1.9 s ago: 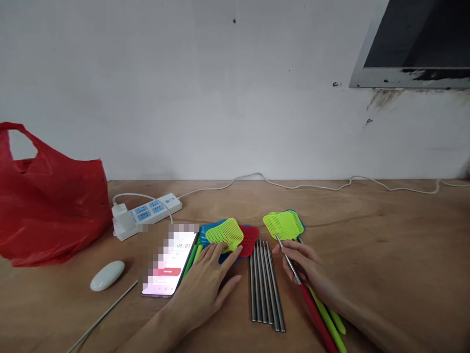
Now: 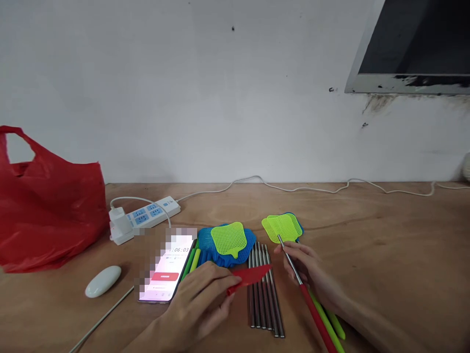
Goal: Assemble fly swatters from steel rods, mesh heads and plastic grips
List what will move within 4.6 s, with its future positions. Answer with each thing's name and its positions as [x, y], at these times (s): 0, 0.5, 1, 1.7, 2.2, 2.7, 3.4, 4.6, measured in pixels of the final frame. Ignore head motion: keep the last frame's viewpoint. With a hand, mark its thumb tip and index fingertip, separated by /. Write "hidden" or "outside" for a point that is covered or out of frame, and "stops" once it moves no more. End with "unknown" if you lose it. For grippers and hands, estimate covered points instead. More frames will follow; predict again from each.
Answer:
red mesh swatter head: [250, 275] [240, 264] [241, 243] [225, 240] [232, 248] [228, 243] [229, 245] [234, 251]
steel rod with red grip: [303, 289] [304, 287] [304, 288] [307, 289] [312, 291] [306, 304] [305, 304] [309, 308]
left hand: [227, 287]/[244, 283] [223, 258]/[220, 257] [225, 258]/[220, 240] [229, 256]/[226, 240] [226, 251]/[231, 250] [230, 256]/[218, 233] [233, 259]/[217, 231] [240, 269]/[225, 239]
right hand: [283, 245]/[277, 255] [283, 245]/[278, 254] [282, 244]/[277, 254] [281, 247]/[275, 257] [277, 251]/[265, 266] [271, 281]/[263, 276] [270, 279]/[269, 278] [265, 284]/[268, 283]

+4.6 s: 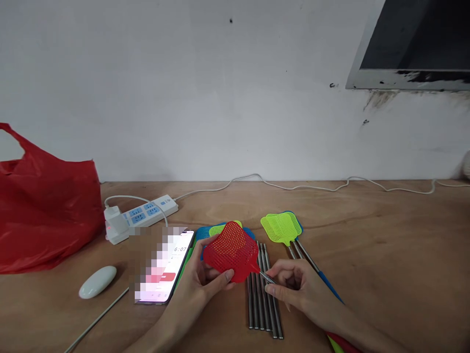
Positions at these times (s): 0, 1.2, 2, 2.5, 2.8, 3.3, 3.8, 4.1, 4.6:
red mesh swatter head: [231, 251] [302, 236] [322, 217] [299, 233] [299, 232] [310, 232] [308, 232] [314, 213] [281, 221]
steel rod with red grip: [308, 310] [247, 292] [250, 285] [241, 288] [242, 284] [249, 282] [249, 284] [281, 286] [330, 297]
left hand: [238, 270]/[222, 239] [254, 289]/[253, 302] [251, 291]/[241, 311] [244, 294]/[247, 301] [249, 290]/[250, 299] [250, 291]/[248, 308] [251, 292]/[248, 315] [243, 284]/[251, 282] [239, 288]/[245, 293]
right hand: [263, 285]/[267, 284] [279, 258]/[274, 259] [304, 230]/[300, 231] [282, 248]/[279, 249] [282, 252]/[277, 258] [291, 238]/[298, 254] [286, 242]/[282, 249] [294, 236]/[288, 246] [284, 238]/[300, 252]

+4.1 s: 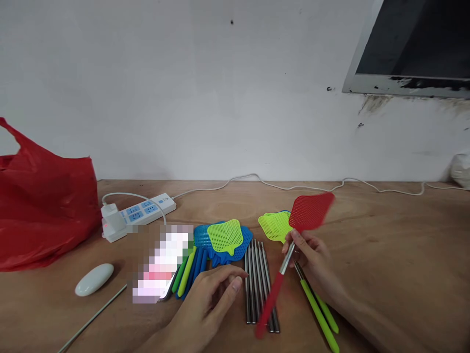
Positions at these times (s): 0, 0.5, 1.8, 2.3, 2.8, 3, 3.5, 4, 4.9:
red mesh swatter head: [311, 211] [279, 219] stops
steel rod with red grip: [278, 280] [325, 292] [296, 249] hidden hidden hidden hidden hidden hidden
lime plastic grip: [187, 272] [187, 272] hidden hidden [196, 251] [195, 254] [214, 288] [221, 288] [220, 281]
steel rod: [271, 287] [271, 287] [271, 287] [273, 288] [275, 288] [275, 288] [276, 288] [287, 288] [270, 252]
left hand: [241, 280]/[249, 278] [237, 283]/[243, 289] [208, 254]/[208, 252] [196, 252]/[204, 239] [190, 243]/[199, 235] [196, 249]/[198, 251] [228, 269]/[230, 270] [237, 275]/[239, 272] [236, 270]/[234, 275]
right hand: [291, 233]/[285, 243] [282, 236]/[297, 249] [271, 275]/[269, 277] [274, 277]/[273, 281] [274, 274]/[273, 281] [274, 274]/[273, 281] [274, 275]/[274, 275] [280, 276]/[275, 267] [280, 250]/[275, 246]

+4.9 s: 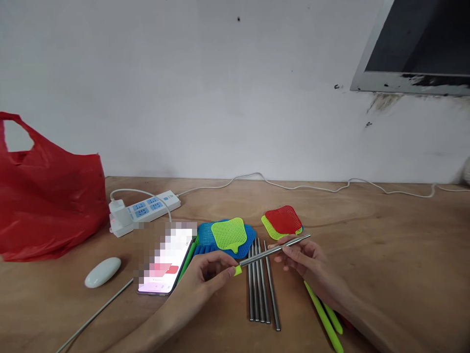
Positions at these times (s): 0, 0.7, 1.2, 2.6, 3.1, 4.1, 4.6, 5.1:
lime mesh swatter head: [229, 233] [229, 233] [229, 233] [229, 233] [230, 234] [238, 257] [232, 243] [231, 242]
lime plastic grip: [224, 277] [224, 277] [224, 278] [258, 264] [319, 303] [320, 308] [334, 317] [335, 319]
steel rod: [275, 250] [270, 251] [260, 260] [293, 240] [291, 240] [278, 255] [277, 272] [276, 276]
left hand: [240, 267]/[238, 272] [241, 266]/[237, 273] [241, 267]/[237, 274] [242, 278]/[233, 299] [236, 274]/[239, 251] [239, 277]/[232, 244] [234, 262]/[225, 238] [229, 257]/[223, 239]
right hand: [285, 249]/[279, 244] [291, 238]/[282, 238] [277, 254]/[270, 253] [293, 238]/[284, 246] [290, 235]/[284, 250] [274, 249]/[266, 259] [273, 266]/[264, 284] [271, 271]/[266, 290]

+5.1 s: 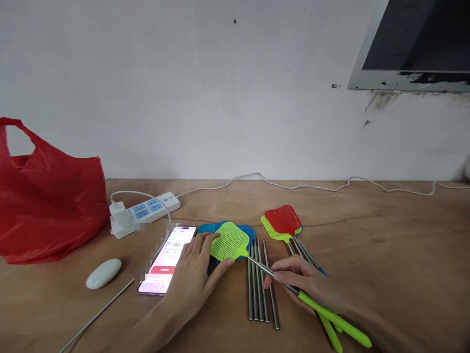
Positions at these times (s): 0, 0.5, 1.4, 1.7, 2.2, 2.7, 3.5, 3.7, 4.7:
lime mesh swatter head: [230, 242] [228, 237] [232, 243] [269, 221] [302, 230] [304, 240] [313, 221] [309, 222] [315, 221]
lime plastic grip: [333, 318] [336, 318] [340, 330] [311, 329] [228, 308] [225, 305] [220, 300] [220, 299] [228, 289]
steel rod: [275, 276] [278, 273] [286, 288] [292, 276] [264, 269] [261, 282] [266, 261] stops
left hand: [228, 258]/[223, 239] [219, 246]/[217, 227] [221, 247]/[221, 227] [212, 241]/[213, 227] [249, 283]/[243, 297] [259, 298]/[245, 316] [250, 281]/[239, 301] stops
right hand: [270, 271]/[265, 290] [272, 269]/[265, 284] [270, 277]/[261, 284] [279, 249]/[276, 259] [281, 252]/[277, 252] [276, 262]/[272, 264] [290, 238]/[289, 236] [288, 237]/[286, 238] [293, 231]/[290, 237]

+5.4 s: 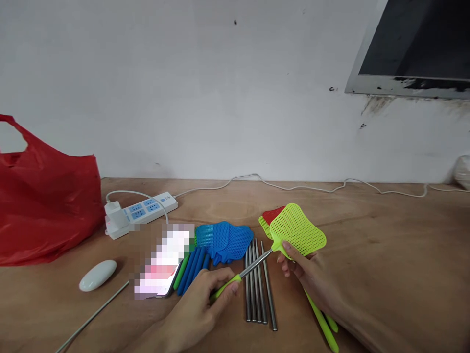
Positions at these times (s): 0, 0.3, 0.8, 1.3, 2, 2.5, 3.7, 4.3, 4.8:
lime mesh swatter head: [297, 231] [297, 230] [302, 222] [279, 212] [270, 230] [270, 234] stops
lime plastic grip: [225, 287] [225, 288] [240, 299] [304, 318] [309, 323] [313, 326] stops
steel rod: [255, 265] [256, 264] [270, 260] [291, 264] [291, 281] [293, 285] stops
steel rod: [268, 286] [268, 286] [268, 286] [268, 286] [268, 286] [268, 286] [278, 290] [285, 268] [286, 258]
blue plastic grip: [198, 266] [198, 266] [198, 266] [198, 266] [198, 266] [198, 266] [198, 266] [211, 277] [228, 300]
blue plastic grip: [206, 262] [206, 262] [206, 262] [206, 262] [206, 262] [206, 262] [206, 262] [227, 293] [237, 309]
left hand: [241, 283]/[234, 303] [242, 280]/[236, 300] [239, 278]/[246, 284] [209, 252]/[209, 242] [191, 249]/[197, 245] [195, 251]/[204, 250] [193, 262]/[210, 256] [213, 263]/[218, 255] [240, 291]/[247, 286]
right hand: [284, 243]/[281, 250] [284, 243]/[280, 252] [286, 241]/[276, 243] [279, 240]/[283, 244] [277, 249]/[285, 259] [277, 253]/[286, 262] [273, 278]/[280, 282] [278, 254]/[287, 262] [281, 240]/[284, 254]

